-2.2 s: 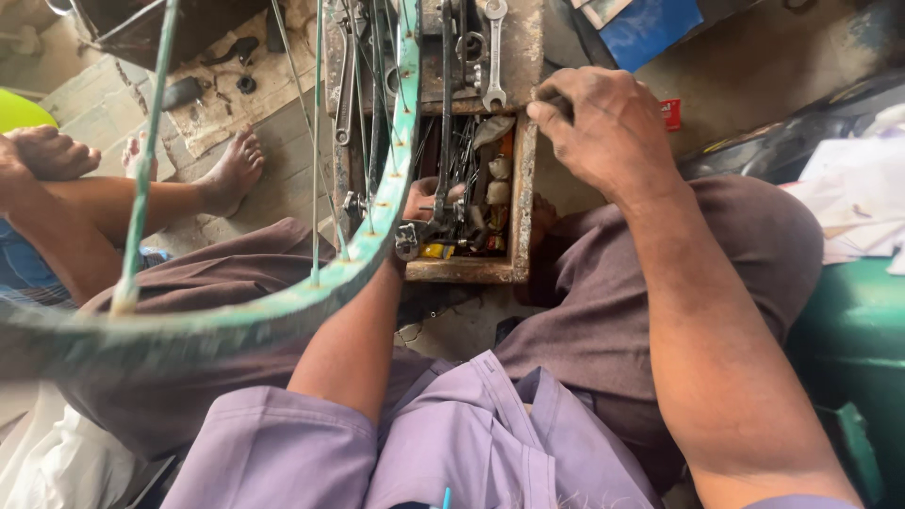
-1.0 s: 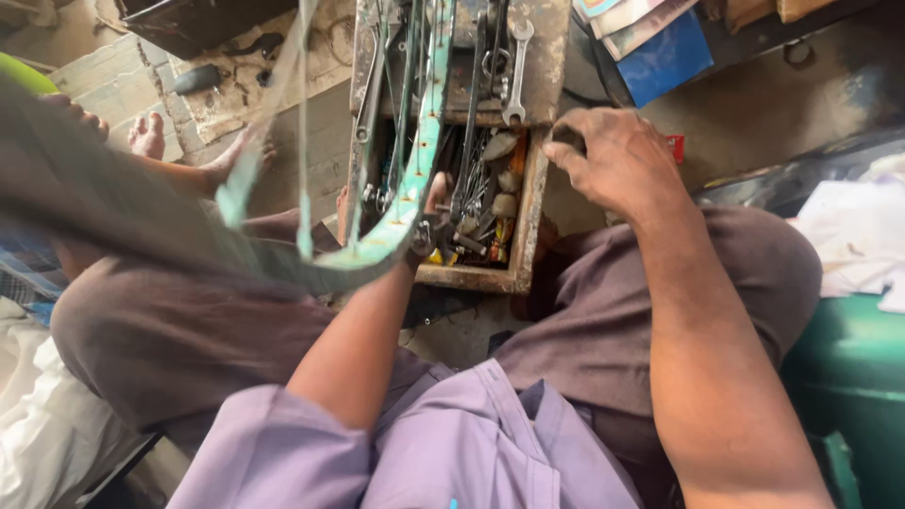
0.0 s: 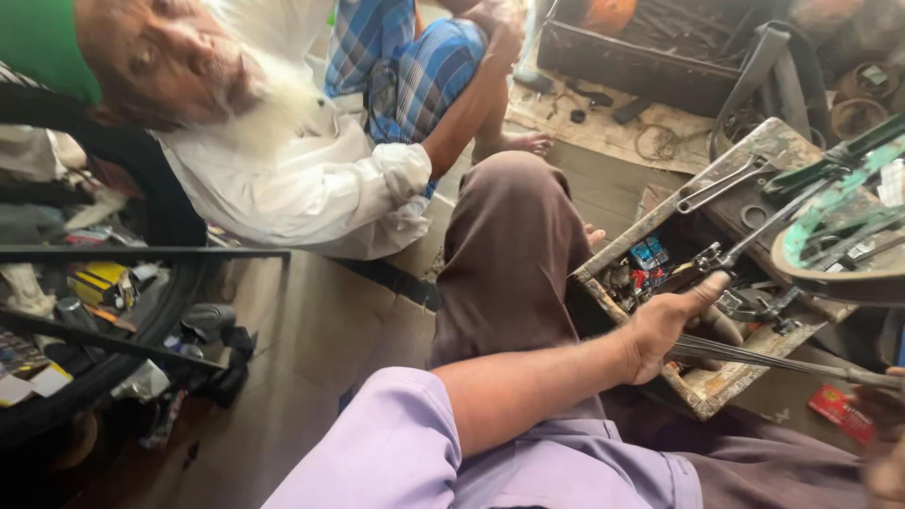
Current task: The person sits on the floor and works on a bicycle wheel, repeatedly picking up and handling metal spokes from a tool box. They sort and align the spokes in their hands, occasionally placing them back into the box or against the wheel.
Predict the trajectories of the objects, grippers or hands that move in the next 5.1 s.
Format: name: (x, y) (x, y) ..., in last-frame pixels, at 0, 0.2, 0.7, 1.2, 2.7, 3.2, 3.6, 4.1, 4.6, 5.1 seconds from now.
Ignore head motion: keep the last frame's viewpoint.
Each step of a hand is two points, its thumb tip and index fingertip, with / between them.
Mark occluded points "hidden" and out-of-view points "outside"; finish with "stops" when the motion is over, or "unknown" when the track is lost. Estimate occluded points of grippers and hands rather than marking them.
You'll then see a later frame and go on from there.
bundle of metal spokes: (771, 362) (756, 352) (799, 371) (799, 376) (656, 246) (664, 238) (670, 252) (581, 139) (697, 273) (680, 291)
bicycle wheel with mint-green rim: (860, 219) (860, 219) (860, 219) (860, 219) (860, 219) (860, 219) (860, 219) (860, 219) (860, 219) outside
left hand: (724, 280)/(741, 340) (717, 266)/(751, 330) (755, 339)/(763, 357) (742, 382)/(746, 380) (667, 225)/(667, 202) (683, 222)/(672, 199) (670, 214)/(662, 197) (589, 119)/(598, 112) (714, 246)/(728, 231) (699, 238)/(714, 229)

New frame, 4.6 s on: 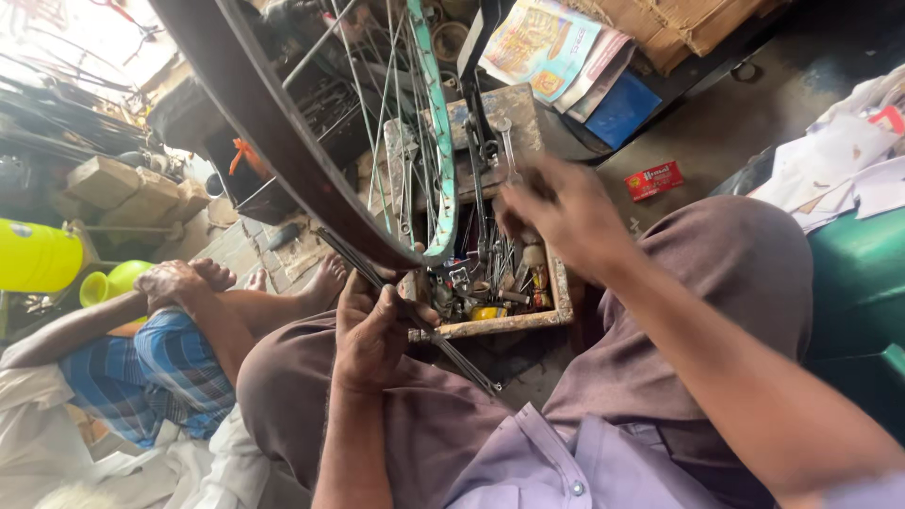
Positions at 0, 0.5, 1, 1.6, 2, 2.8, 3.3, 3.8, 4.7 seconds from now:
bundle of metal spokes: (407, 311) (417, 327) (409, 319) (359, 320) (362, 337) (351, 347) (368, 350) (370, 357) (274, 348)
single metal spoke: hidden hidden hidden (578, 323) (562, 348) (573, 370) (471, 370) (553, 401) (456, 347)
bicycle wheel with mint-green rim: (353, 106) (336, 73) (338, 101) (300, 194) stops
left hand: (390, 292)/(394, 266) (381, 295)/(395, 266) (386, 283)/(390, 257) (318, 306)/(321, 294) (321, 320)/(326, 308) (315, 324)/(321, 309) (357, 333)/(352, 321) (374, 339)/(356, 334) (284, 332)/(253, 323)
right hand: (510, 209)/(508, 187) (435, 170)/(432, 137) (448, 151)/(442, 120) (480, 344)/(490, 328) (447, 365)/(454, 355) (467, 370)/(478, 357) (449, 370)/(452, 362) (436, 383)/(428, 369) (460, 340)/(445, 335)

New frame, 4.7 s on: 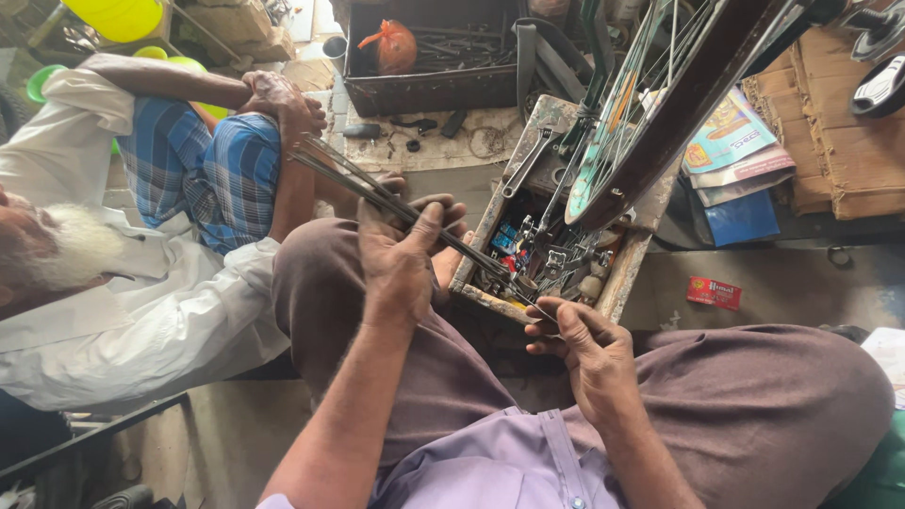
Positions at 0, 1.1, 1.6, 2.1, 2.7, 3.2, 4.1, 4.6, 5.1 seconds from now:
bundle of metal spokes: (410, 216) (495, 241) hidden hidden hidden hidden hidden hidden hidden
single metal spoke: (552, 317) hidden (810, 227) (794, 211) hidden hidden hidden hidden hidden
left hand: (433, 209)/(404, 184) (486, 255)/(484, 245) (512, 252)/(515, 230) (559, 302)/(560, 275) (543, 253)/(543, 254) (549, 249)/(543, 246) (568, 246)/(559, 246) (539, 249)/(532, 247) (549, 266)/(545, 264)
right hand: (567, 312)/(541, 302) outside/(863, 233) (858, 200)/(823, 199) (816, 185)/(793, 191) (805, 213)/(772, 204) (791, 196)/(768, 197) (781, 188)/(762, 191) unknown

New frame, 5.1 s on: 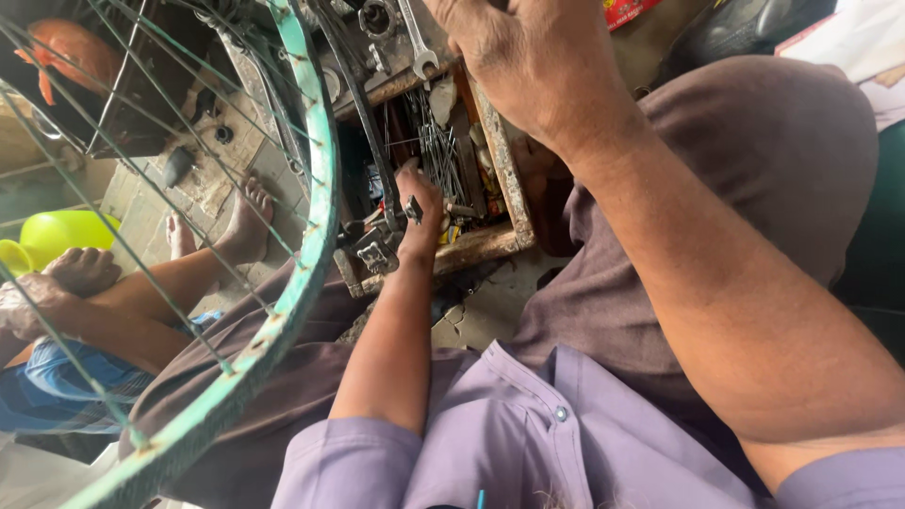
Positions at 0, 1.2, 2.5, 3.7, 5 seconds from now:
left hand: (424, 169)/(421, 167) (404, 219)/(397, 212) (377, 247)/(371, 237) (372, 234)/(358, 230) (396, 169)/(384, 165)
right hand: (450, 5)/(452, 19) (429, 13)/(440, 17) (516, 103)/(509, 83) (452, 136)/(467, 124) (516, 137)/(532, 129)

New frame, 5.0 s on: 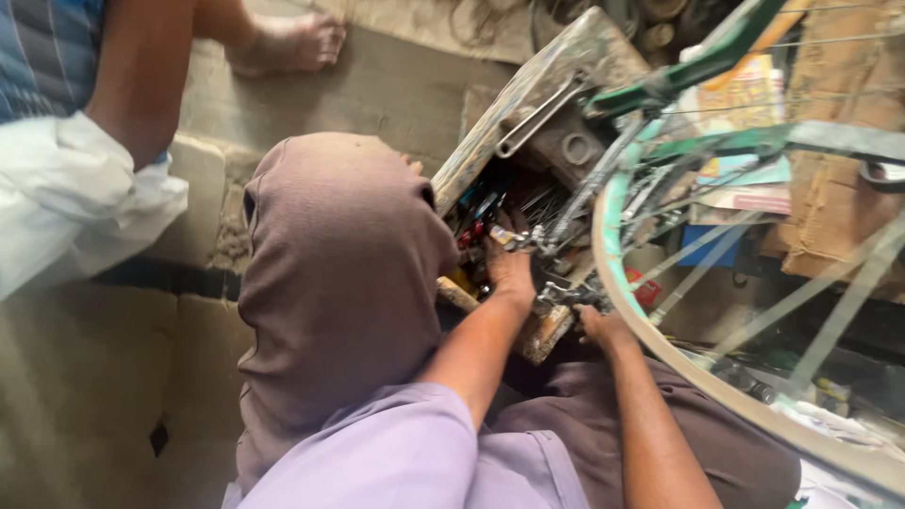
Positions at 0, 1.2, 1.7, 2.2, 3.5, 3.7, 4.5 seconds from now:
left hand: (520, 244)/(509, 228) (490, 254)/(488, 240) (509, 240)/(506, 220) (532, 278)/(525, 268) (565, 253)/(584, 220) (563, 263)/(588, 237) (558, 266)/(565, 234)
right hand: (577, 307)/(583, 310) (576, 289)/(593, 279) (592, 305)/(611, 293) (610, 301)/(621, 305) (639, 301)/(627, 306) (641, 300)/(629, 303) (633, 308)/(626, 305)

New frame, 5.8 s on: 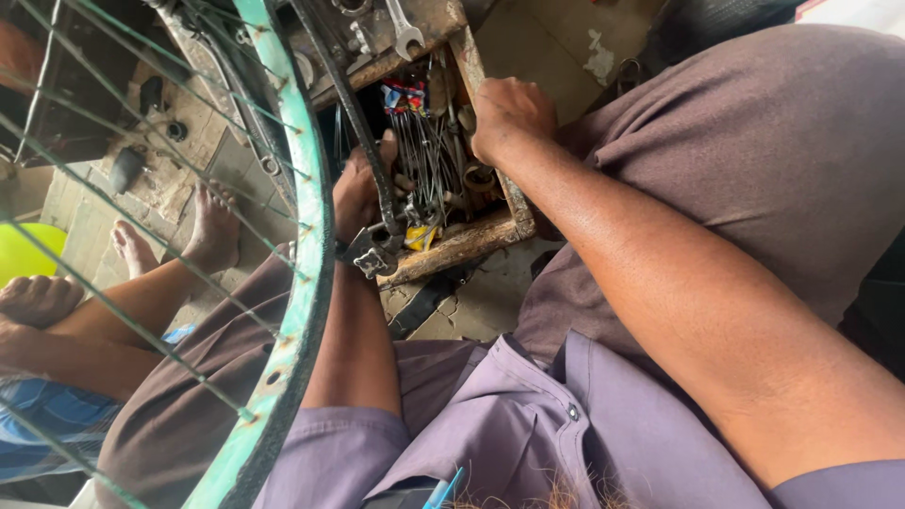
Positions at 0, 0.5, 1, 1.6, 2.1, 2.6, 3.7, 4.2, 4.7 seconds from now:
left hand: (387, 127)/(393, 152) (447, 166)/(397, 143) (394, 169)/(375, 146) (453, 155)/(422, 144) (356, 137)/(382, 150) (440, 180)/(452, 153) (441, 190)/(435, 187) (475, 166)/(467, 170) (422, 135)/(419, 141)
right hand: (498, 132)/(493, 124) (490, 142)/(493, 124) (500, 129)/(500, 125) (487, 142)/(494, 120) (489, 140)/(494, 119) (485, 136)/(497, 118) (490, 135)/(498, 121) (484, 144)/(497, 119) (476, 149)/(497, 102)

